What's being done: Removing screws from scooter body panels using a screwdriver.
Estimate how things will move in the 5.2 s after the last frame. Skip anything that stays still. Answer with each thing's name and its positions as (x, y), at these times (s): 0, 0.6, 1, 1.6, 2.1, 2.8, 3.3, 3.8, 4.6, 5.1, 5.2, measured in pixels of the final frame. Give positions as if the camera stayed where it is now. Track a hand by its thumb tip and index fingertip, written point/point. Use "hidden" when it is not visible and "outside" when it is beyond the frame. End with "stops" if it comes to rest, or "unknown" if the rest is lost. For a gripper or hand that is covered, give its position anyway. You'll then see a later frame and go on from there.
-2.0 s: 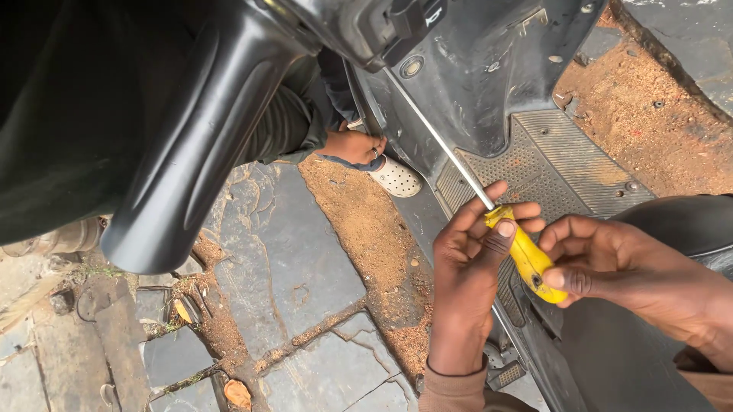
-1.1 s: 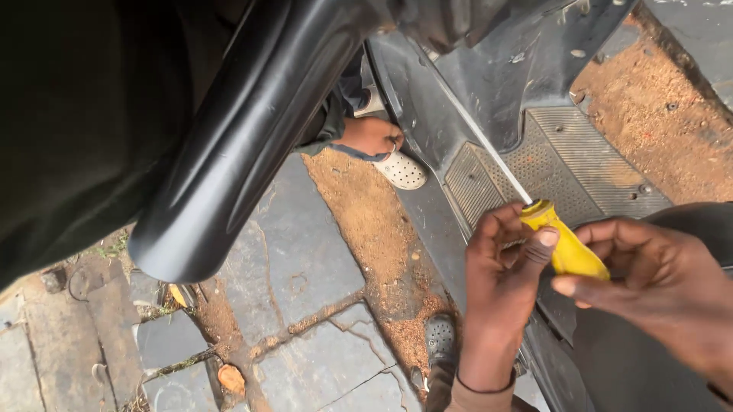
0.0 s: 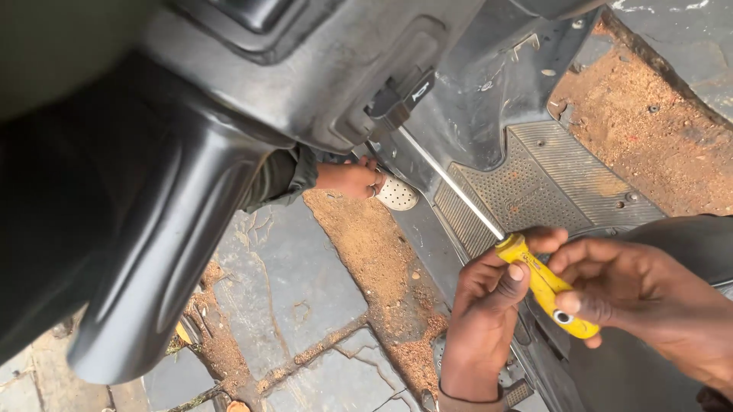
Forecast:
yellow-handled screwdriver: (512, 248) (530, 246) (523, 254) (544, 251) (547, 253) (539, 251) (547, 244) (544, 248) (526, 259) (539, 281) (540, 282)
left hand: (523, 262)/(546, 246) (522, 252)/(521, 214) (536, 255)/(528, 218) (543, 258)/(543, 222) (546, 266)/(547, 233) (544, 269)/(529, 218) (537, 264)/(531, 214) (526, 252)/(519, 206) (493, 219)/(494, 195) (378, 177)/(348, 155) (351, 164)/(343, 146)
right hand: (564, 298)/(561, 275) (576, 297)/(578, 273) (572, 310)/(564, 281) (593, 292)/(567, 279) (601, 276)/(557, 279) (567, 309)/(593, 287) (576, 274)/(583, 264) (574, 277)/(581, 266) (551, 302)/(567, 266) (525, 312)/(533, 309) (535, 324)/(529, 314)

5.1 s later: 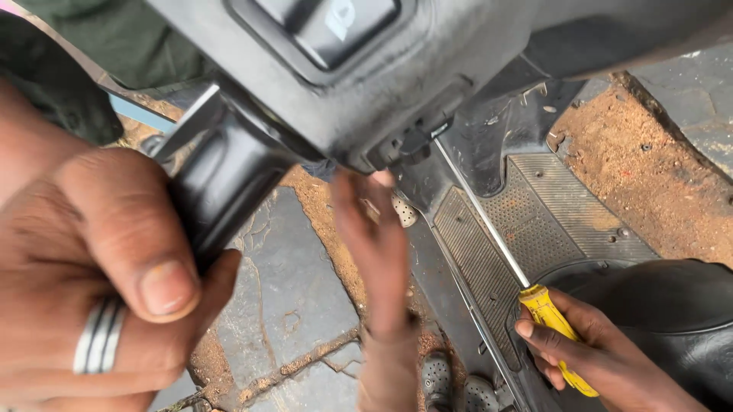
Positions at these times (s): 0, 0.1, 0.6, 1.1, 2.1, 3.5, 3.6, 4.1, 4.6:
yellow-handled screwdriver: (535, 299) (536, 299) (545, 306) (550, 317) (658, 262) (684, 205) (681, 208) (697, 196) (719, 183)
left hand: (386, 185)/(358, 162) (359, 171)/(353, 154) (330, 233)/(310, 224) (249, 259)/(214, 253) (555, 126)/(561, 117) (615, 72)/(633, 67) (635, 51)/(649, 54) (655, 32)/(655, 35) (642, 38)/(625, 52)
right hand: (519, 328)/(527, 326) (529, 340)/(523, 330) (534, 342)/(539, 329) (549, 344)/(543, 325) (663, 295)/(648, 279) (690, 212)/(667, 188) (687, 216)/(666, 193) (709, 199)/(673, 177) outside/(688, 159)

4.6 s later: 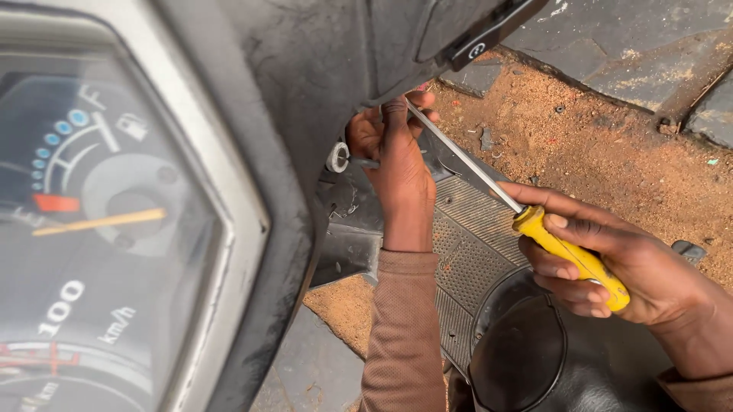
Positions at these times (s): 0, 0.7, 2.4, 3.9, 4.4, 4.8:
yellow-handled screwdriver: (529, 220) (527, 224) (547, 209) (549, 224) (549, 234) (576, 213)
left hand: (399, 89)/(394, 104) (401, 92)/(397, 94) (547, 203)/(567, 191) unknown
right hand: (556, 220)/(503, 191) (558, 212)/(512, 208) (556, 250)/(576, 206) (579, 226)/(537, 246) (569, 238)/(537, 250) (585, 239)/(592, 202)

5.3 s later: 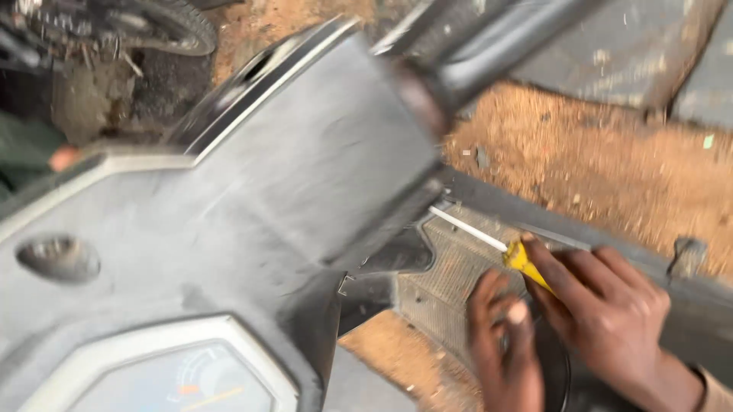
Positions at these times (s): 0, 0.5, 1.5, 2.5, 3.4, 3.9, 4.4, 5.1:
yellow-handled screwdriver: (515, 255) (524, 256) (496, 234) (490, 204) (472, 210) (482, 208) (477, 213) (494, 206)
left hand: (515, 302)/(496, 273) (526, 271)/(545, 254) (496, 249)/(518, 220) (485, 221)/(511, 203) (484, 213)/(504, 187) (498, 212)/(482, 191) (508, 217)/(508, 205) (499, 227)/(485, 194)
right hand: (531, 275)/(534, 245) (568, 316)/(559, 256) (539, 285)/(554, 245) (586, 251)/(568, 216) (528, 283)/(506, 225) (539, 282)/(532, 223) (530, 301)/(524, 219) (565, 246)/(555, 217)

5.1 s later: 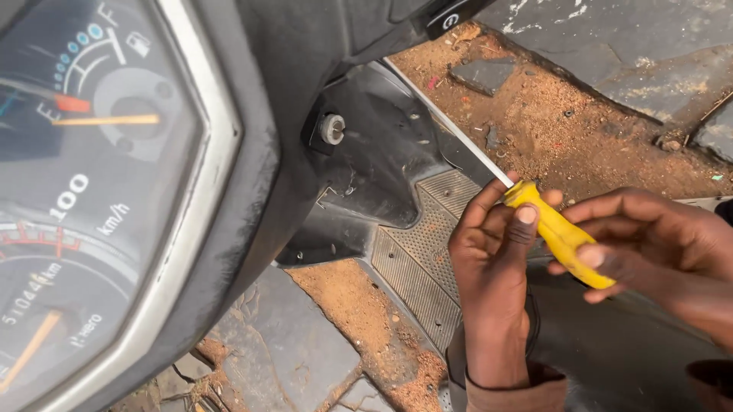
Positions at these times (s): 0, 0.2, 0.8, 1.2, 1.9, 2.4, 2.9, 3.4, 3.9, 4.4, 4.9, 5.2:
yellow-handled screwdriver: (521, 195) (510, 199) (522, 192) (531, 181) (522, 182) (529, 181) (520, 180) (522, 182) (515, 195) (522, 190) (513, 193) (511, 194)
left hand: (533, 206)/(520, 176) (539, 207)/(521, 181) (547, 208)/(513, 175) (544, 207)/(507, 170) (551, 209)/(524, 162) (532, 202)/(524, 165) (541, 209)/(532, 170) (536, 208)/(520, 168) (542, 211)/(519, 164) (547, 217)/(525, 178) (525, 217)/(507, 179) (524, 215)/(507, 172)
right hand: (580, 249)/(572, 223) (538, 272)/(565, 224) (551, 283)/(576, 217) (574, 251)/(591, 199) (556, 256)/(580, 214) (586, 231)/(589, 201) (581, 232)/(574, 201) (582, 235)/(585, 208) (563, 250)/(572, 231) (592, 220)/(575, 222) (585, 219)/(563, 211) (537, 254)/(569, 215)

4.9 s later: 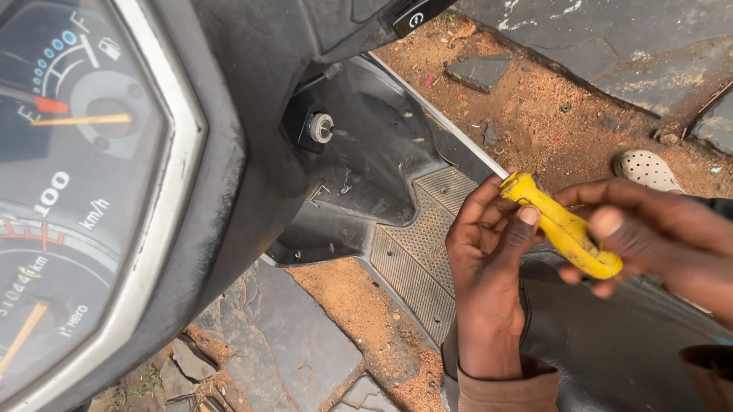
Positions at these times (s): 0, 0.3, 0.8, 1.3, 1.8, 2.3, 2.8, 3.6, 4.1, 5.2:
yellow-handled screwdriver: (518, 188) (515, 189) (482, 195) (533, 201) (524, 202) (531, 192) (551, 164) (536, 199) (552, 184) (556, 189)
left hand: (530, 212)/(511, 174) (529, 210)/(511, 167) (486, 207)/(483, 174) (406, 92)/(365, 78) (388, 91)/(380, 79) (389, 91)/(379, 83) (572, 192)/(535, 159) (579, 196)/(570, 172) (578, 193)/(562, 175) (579, 196)/(559, 171)
right hand: (592, 213)/(569, 205) (544, 249)/(575, 210) (559, 236)/(556, 222) (605, 257)/(600, 223) (588, 255)/(585, 223) (610, 216)/(590, 211) (608, 204)/(602, 162) (625, 217)/(595, 205) (602, 243)/(601, 198) (599, 228)/(592, 206)

